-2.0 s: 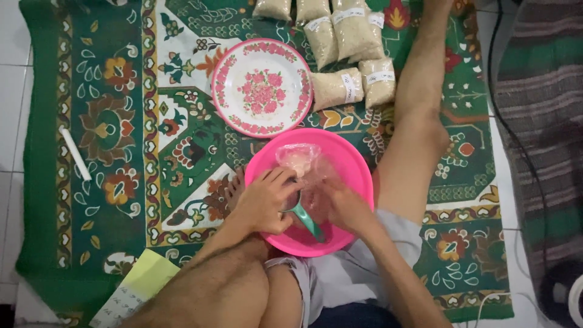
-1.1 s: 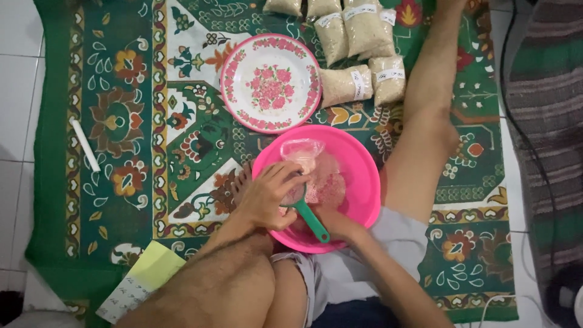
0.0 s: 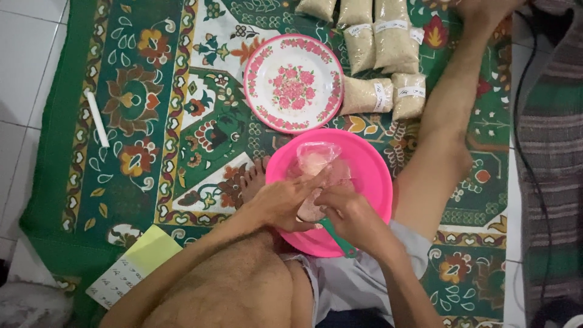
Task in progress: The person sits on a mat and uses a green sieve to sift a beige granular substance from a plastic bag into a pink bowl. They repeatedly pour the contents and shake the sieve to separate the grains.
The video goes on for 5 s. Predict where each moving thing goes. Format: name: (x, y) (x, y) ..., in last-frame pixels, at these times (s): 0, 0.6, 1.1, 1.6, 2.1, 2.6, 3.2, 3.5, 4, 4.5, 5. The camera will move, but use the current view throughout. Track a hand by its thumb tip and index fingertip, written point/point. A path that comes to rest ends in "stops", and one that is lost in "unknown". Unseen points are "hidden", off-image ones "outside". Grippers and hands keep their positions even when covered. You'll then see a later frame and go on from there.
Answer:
green plastic sieve: (318, 213) (319, 214) (320, 209) (315, 203) (314, 200) (317, 204) stops
left hand: (310, 229)/(325, 167) (307, 228)/(325, 172) (313, 226)/(326, 170) (310, 219)/(322, 166) (310, 217)/(322, 168) (317, 218)/(324, 176) stops
right hand: (329, 210)/(314, 204) (327, 208)/(316, 208) (340, 200)/(335, 192) (345, 220)/(330, 206) (320, 215)/(317, 205) (342, 211)/(335, 202) (326, 206)/(315, 203) (332, 205)/(315, 206) (333, 206)/(316, 210) (336, 219)/(330, 214) (332, 206)/(328, 199)

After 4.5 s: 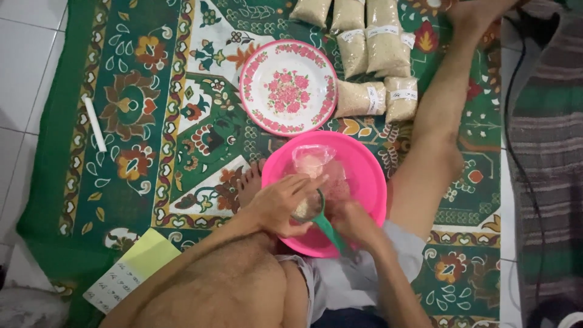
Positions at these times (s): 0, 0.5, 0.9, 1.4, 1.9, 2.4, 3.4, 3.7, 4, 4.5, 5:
green plastic sieve: (312, 210) (313, 210) (314, 207) (324, 198) (326, 197) (319, 206) (325, 194) (326, 194) (328, 201) (333, 201) (338, 216)
left hand: (310, 223)/(325, 175) (312, 225)/(326, 178) (313, 223)/(323, 181) (309, 207)/(319, 170) (304, 207)/(318, 172) (318, 227)/(318, 179) (315, 218)/(321, 171) (314, 219)/(322, 172) (316, 227)/(322, 172) (310, 217)/(329, 154) (306, 237)/(347, 185)
right hand: (331, 222)/(325, 217) (327, 209)/(323, 202) (312, 221)/(323, 190) (331, 215)/(337, 185) (328, 214)/(335, 181) (334, 205)/(329, 188) (334, 211)/(329, 186) (335, 212)/(333, 187) (342, 211)/(342, 188) (350, 210)/(346, 186) (353, 229)/(351, 197)

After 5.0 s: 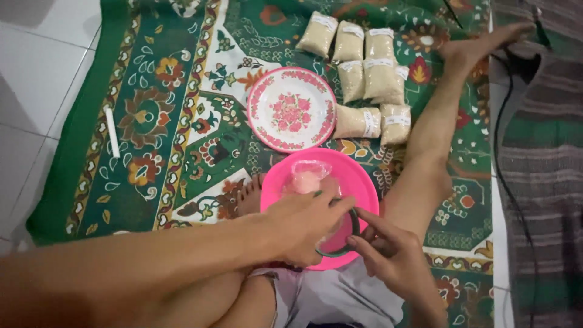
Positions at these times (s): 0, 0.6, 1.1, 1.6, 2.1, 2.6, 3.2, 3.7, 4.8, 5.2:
green plastic sieve: (339, 232) (346, 236) (344, 243) (344, 243) (344, 244) (340, 241) (326, 255) (319, 251) (359, 271) (357, 269)
left hand: (308, 250)/(349, 203) (310, 252)/(353, 205) (315, 251)/(354, 216) (310, 260)/(358, 221) (309, 260)/(353, 219) (306, 254)/(351, 214) (292, 269)/(330, 227) (286, 263)/(323, 224) (343, 247)/(355, 235) (344, 249)/(350, 235)
right hand: (353, 246)/(352, 215) (355, 233)/(352, 216) (325, 296)/(335, 250) (314, 286)/(325, 242) (326, 284)/(331, 259) (339, 271)/(341, 264) (325, 122)/(326, 119) (330, 106)/(327, 103) (391, 317)/(404, 283) (390, 319)/(401, 283)

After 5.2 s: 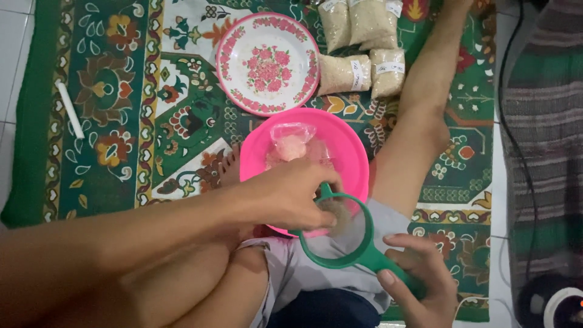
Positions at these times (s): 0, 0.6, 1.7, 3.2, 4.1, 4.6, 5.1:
green plastic sieve: (344, 236) (343, 234) (339, 236) (358, 236) (352, 184) (374, 182) (378, 178)
small clear plastic cup: (318, 151) (318, 151) (318, 151) (318, 151) (318, 151) (321, 164) (332, 173)
left hand: (327, 219)/(334, 202) (328, 214)/(331, 207) (318, 220)/(328, 204) (339, 207)/(340, 212) (295, 174)/(310, 151) (311, 176)/(331, 154) (330, 191)/(338, 159)
right hand: (382, 281)/(393, 245) (381, 276)/(389, 239) (374, 270)/(378, 233) (399, 269)/(398, 232) (378, 213)/(372, 204) (392, 220)/(392, 207) (386, 223)/(392, 211)

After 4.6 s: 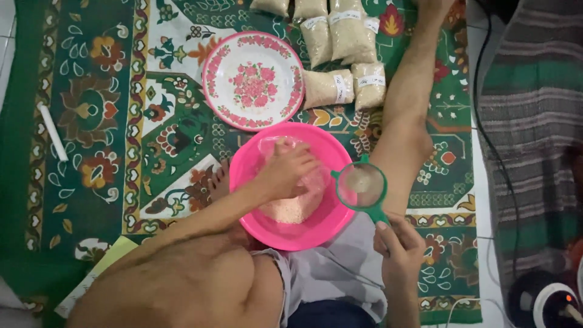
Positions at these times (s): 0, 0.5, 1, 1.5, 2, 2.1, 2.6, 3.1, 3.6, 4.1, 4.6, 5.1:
green plastic sieve: (363, 191) (366, 189) (370, 194) (360, 197) (390, 189) (399, 191) (378, 197) (301, 155) (300, 202) (278, 190) (287, 199) (303, 225)
small clear plastic cup: (312, 176) (323, 185) (323, 187) (319, 188) (320, 185) (319, 181) (312, 174) hidden hidden hidden hidden hidden
left hand: (302, 188)/(320, 165) (322, 202)/(328, 171) (320, 204)/(327, 174) (319, 207)/(328, 174) (320, 202)/(323, 173) (318, 195)/(322, 169) (302, 190)/(314, 156) (313, 117)/(320, 116) (321, 166)/(320, 172) (294, 154)/(297, 154) (296, 159)/(297, 162) (313, 183)/(326, 187)
right hand: (382, 227)/(382, 215) (376, 232)/(382, 219) (383, 236)/(389, 223) (379, 238)/(380, 224) (403, 229)/(399, 219) (411, 230)/(405, 223) (393, 236)/(390, 227) (353, 196)/(308, 195) (262, 215)/(263, 204) (267, 215)/(266, 202) (341, 162)/(353, 204) (322, 152)/(323, 207)

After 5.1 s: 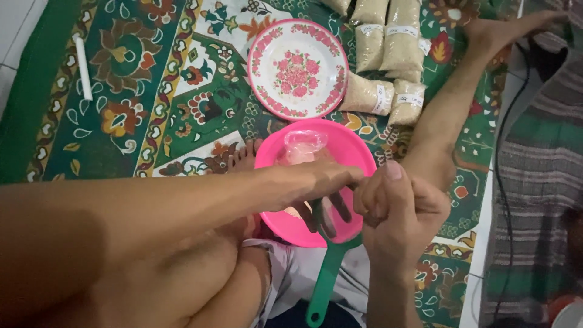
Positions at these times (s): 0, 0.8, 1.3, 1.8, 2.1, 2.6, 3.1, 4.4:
green plastic sieve: (339, 225) (340, 226) (342, 227) (344, 228) (341, 225) (326, 190) (335, 193) (334, 187)
left hand: (364, 187)/(365, 192) (363, 199)/(363, 212) (381, 188)/(367, 196) (372, 182)/(372, 210) (366, 181)/(368, 205) (345, 148)/(349, 164) (364, 158)/(359, 161) (348, 174)/(353, 160)
right hand: (398, 159)/(382, 214) (389, 171)/(371, 221) (387, 177)/(369, 226) (383, 191)/(377, 228) (392, 189)/(382, 224) (327, 214)/(325, 198) (282, 202)/(288, 184) (311, 203)/(323, 182)

